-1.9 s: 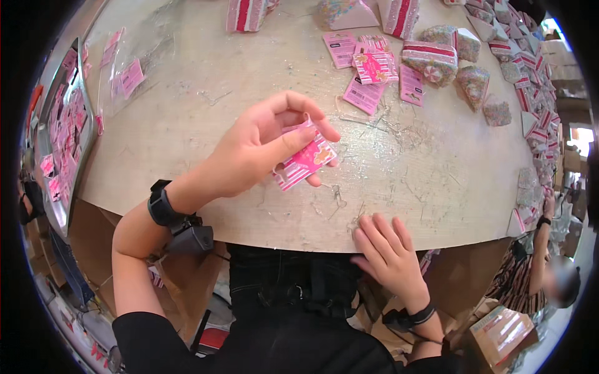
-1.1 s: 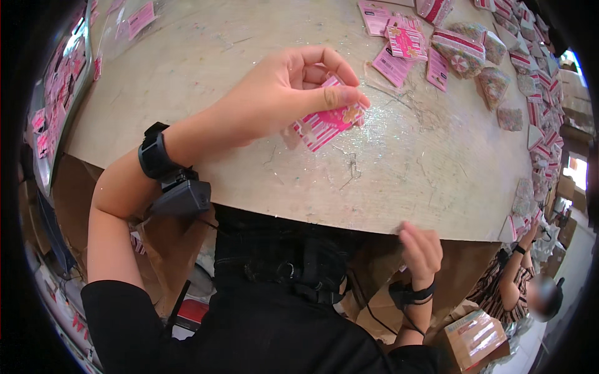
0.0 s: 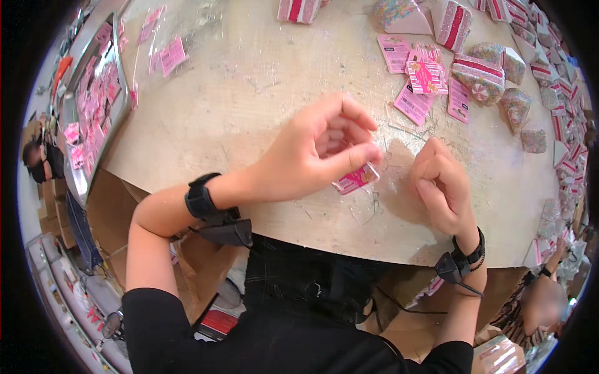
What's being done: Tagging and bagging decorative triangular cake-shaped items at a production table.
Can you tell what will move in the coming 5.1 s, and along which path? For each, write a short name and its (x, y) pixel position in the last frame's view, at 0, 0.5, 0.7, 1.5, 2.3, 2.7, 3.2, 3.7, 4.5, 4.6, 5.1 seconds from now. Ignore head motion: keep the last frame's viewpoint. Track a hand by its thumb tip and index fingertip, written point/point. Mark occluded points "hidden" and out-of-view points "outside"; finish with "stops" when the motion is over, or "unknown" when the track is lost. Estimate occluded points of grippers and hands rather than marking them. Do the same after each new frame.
pink striped hang tag: (356, 176) (373, 195) (378, 173) hidden hidden hidden hidden (464, 216) (459, 205) (459, 203) (450, 201)
sprinkled cake slice ornament: (402, 16) (402, 16) (402, 16) (402, 16) (402, 16) (402, 16) (427, 67) (418, 182) (404, 182) (401, 172) (388, 169)
thin metal hook: (397, 156) (390, 160) hidden hidden hidden hidden hidden (435, 210) (428, 196) (426, 191) (416, 186)
left hand: (369, 153)/(373, 128) (371, 165)/(398, 137) (375, 164)/(396, 151) (374, 204)/(391, 197) (357, 187)/(358, 180) (408, 170)/(389, 174) (400, 77)/(420, 45) (373, 188)/(397, 217) (365, 194)/(391, 218) (364, 193)/(392, 215) (360, 190)/(389, 210)
right hand: (417, 180)/(422, 179) (407, 191)/(415, 192) (400, 185)/(407, 186) (391, 190)/(383, 182) (372, 195)/(373, 189) (404, 185)/(411, 180) (476, 152)/(479, 151) (441, 209)/(450, 211) (438, 201)/(445, 200) (437, 198)/(444, 196) (426, 191)/(426, 193)

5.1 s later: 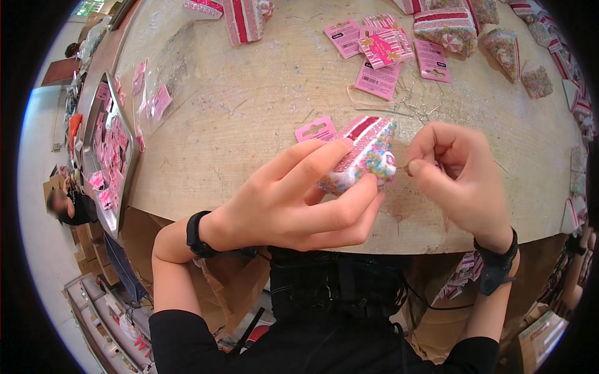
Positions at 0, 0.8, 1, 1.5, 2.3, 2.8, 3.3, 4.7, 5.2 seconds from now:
pink striped hang tag: (444, 176) (421, 223) (392, 216) (138, 244) hidden hidden hidden hidden hidden
pink striped hang tag: (316, 134) (316, 134) (316, 134) (316, 134) (316, 134) (316, 134) (330, 130) (345, 123) (355, 112)
sprinkled cake slice ornament: (362, 156) (351, 168) (349, 181) (163, 260) hidden hidden hidden hidden hidden
sprinkled cake slice ornament: hidden (565, 172) (565, 172) (565, 172) (565, 172) (525, 120) (415, 31) stops
sprinkled cake slice ornament: hidden hidden hidden (571, 148) (571, 148) (537, 98) outside stops
sprinkled cake slice ornament: hidden (564, 232) (564, 232) (564, 232) (558, 228) (537, 152) (399, 44) stops
sprinkled cake slice ornament: hidden hidden (578, 205) (578, 205) (572, 199) (546, 124) (470, 53) hidden hidden
thin metal hook: (402, 167) (389, 202) hidden hidden hidden hidden hidden hidden hidden
left hand: (344, 184)/(372, 200) (335, 199)/(356, 222) (329, 215)/(347, 229) (161, 276)/(137, 249) (266, 196)/(280, 185) (299, 170)/(307, 163) (309, 162)/(316, 157) (326, 158)/(333, 152) (340, 179)/(340, 64)
right hand: (411, 171)/(413, 173) (393, 219)/(409, 180) (374, 225)/(383, 180) (449, 75)/(462, 54) (563, 216)/(582, 209) (524, 139)/(546, 117) (546, 117)/(568, 104) (487, 17)/outside (488, 75)/(513, 46)

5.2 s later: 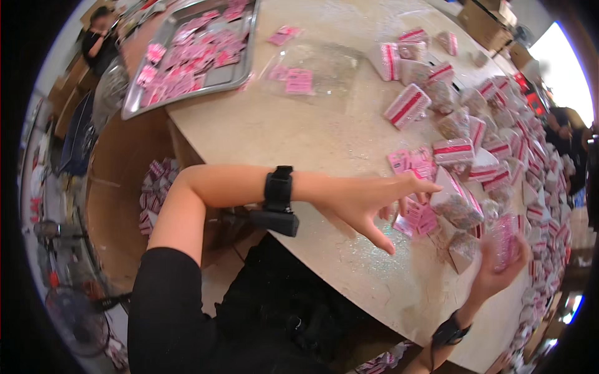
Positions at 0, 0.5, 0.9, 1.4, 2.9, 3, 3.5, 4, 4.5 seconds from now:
pink striped hang tag: (406, 217) (406, 217) (405, 213) (401, 216) (397, 185) (411, 181) (402, 242) (422, 276) hidden
sprinkled cake slice ornament: (504, 241) (380, 267) (389, 256) stops
left hand: (392, 249)/(438, 194) (345, 279)/(408, 252) (383, 213)/(412, 207) (382, 220)/(400, 219) (405, 142)/(402, 164) (411, 149)/(410, 168) (395, 282)/(413, 266) (393, 265)/(411, 247) (392, 293)/(405, 278)
right hand: (484, 242)/(509, 235) (430, 254)/(443, 238) (429, 250)/(432, 237) (421, 245)/(431, 233) (463, 236)/(457, 232) (459, 239)/(459, 235) (413, 268)/(432, 263) (483, 264)/(474, 256) (380, 300)/(383, 302)

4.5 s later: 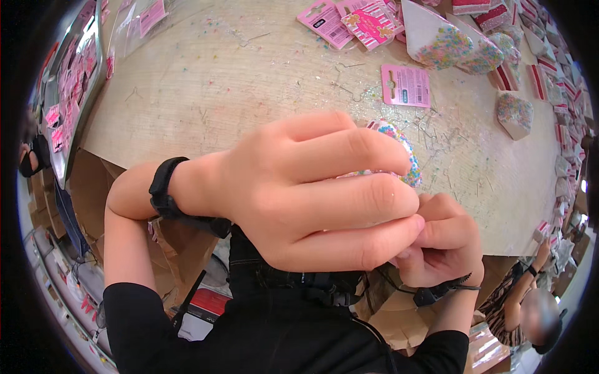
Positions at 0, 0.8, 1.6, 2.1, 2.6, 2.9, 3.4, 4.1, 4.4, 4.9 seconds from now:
pink striped hang tag: hidden hidden (407, 205) (401, 217) (410, 212) (405, 208) (396, 200) hidden hidden hidden
sprinkled cake slice ornament: (398, 152) (398, 152) (385, 139) (381, 156) (346, 118) (345, 118) (375, 155) hidden hidden hidden
sprinkled cake slice ornament: (514, 115) (514, 115) (514, 115) (514, 115) (514, 115) (514, 115) (514, 115) (485, 137) (466, 150) (422, 178)
left hand: (390, 242)/(405, 215) (372, 231)/(380, 215) (369, 201)/(401, 146) (376, 200)/(389, 154) (373, 163)/(379, 159) (377, 165)/(381, 160) (369, 205)/(376, 175) (136, 246)/(125, 228) (138, 195)/(136, 178) (195, 175)/(194, 164)
right hand: (377, 249)/(385, 246) (382, 236)/(389, 237) (411, 201)/(412, 199) (405, 196)/(407, 193) (401, 181)/(405, 181) (391, 172)/(409, 144) (387, 221)/(417, 101) (312, 144)/(365, 26) unknown

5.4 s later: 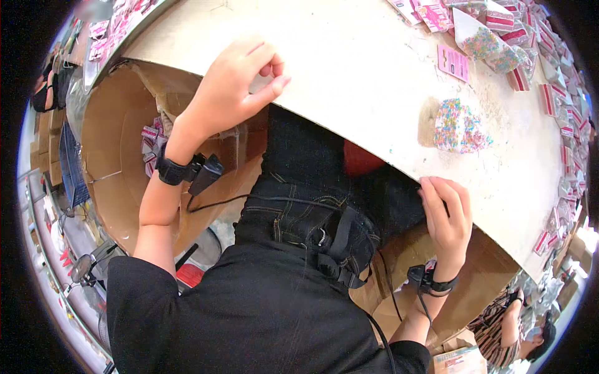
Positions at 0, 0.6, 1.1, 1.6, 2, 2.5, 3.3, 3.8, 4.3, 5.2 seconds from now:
pink striped hang tag: hidden (439, 21) hidden hidden hidden (467, 36) (467, 43) (471, 63) (472, 78) (461, 94)
left hand: (280, 79)/(270, 73) (418, 39)/(422, 15) (445, 37)/(442, 22) (450, 52)/(453, 44) (454, 34)/(454, 21) (459, 40)/(464, 21) (461, 36)/(459, 26) (462, 54)/(459, 42) (466, 79)/(467, 58) (452, 80)/(481, 59)
right hand: (423, 201)/(427, 182) (517, 101)/(514, 86) (461, 77)/(464, 76) (463, 78)/(468, 81) (475, 72)/(477, 73) (483, 64)/(484, 60) (497, 65)/(496, 58) (494, 68)/(494, 64) (496, 78)/(493, 79) (460, 73)/(462, 64)

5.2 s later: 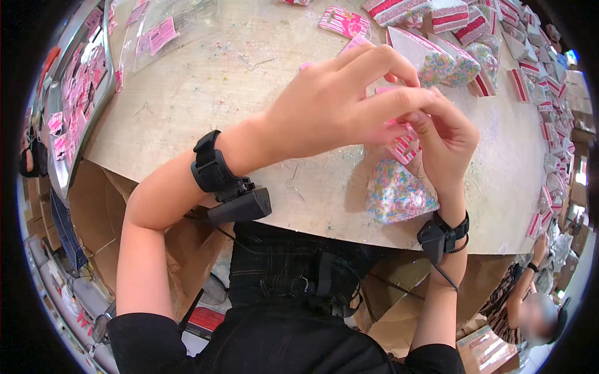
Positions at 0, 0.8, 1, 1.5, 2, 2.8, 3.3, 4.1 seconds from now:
pink striped hang tag: (404, 143) (413, 124) (425, 113) (422, 219) (412, 222) (400, 219) (401, 218) hidden
sprinkled cake slice ornament: (398, 194) (398, 194) (398, 194) (401, 204) (402, 209) (399, 209) (385, 216) hidden
left hand: (394, 126)/(425, 97) (404, 111)/(392, 105) (406, 168)/(409, 106) (375, 224)/(416, 175) (373, 224)/(413, 182) (379, 232)/(402, 189) (362, 237)/(390, 192) (253, 196)/(280, 150)
right hand: (404, 111)/(404, 102) (409, 106)/(414, 102) (449, 114)/(450, 111) (430, 224)/(434, 222) (429, 214)/(434, 211) (423, 222)/(425, 206) (411, 223)/(416, 176) (400, 164)/(408, 153)

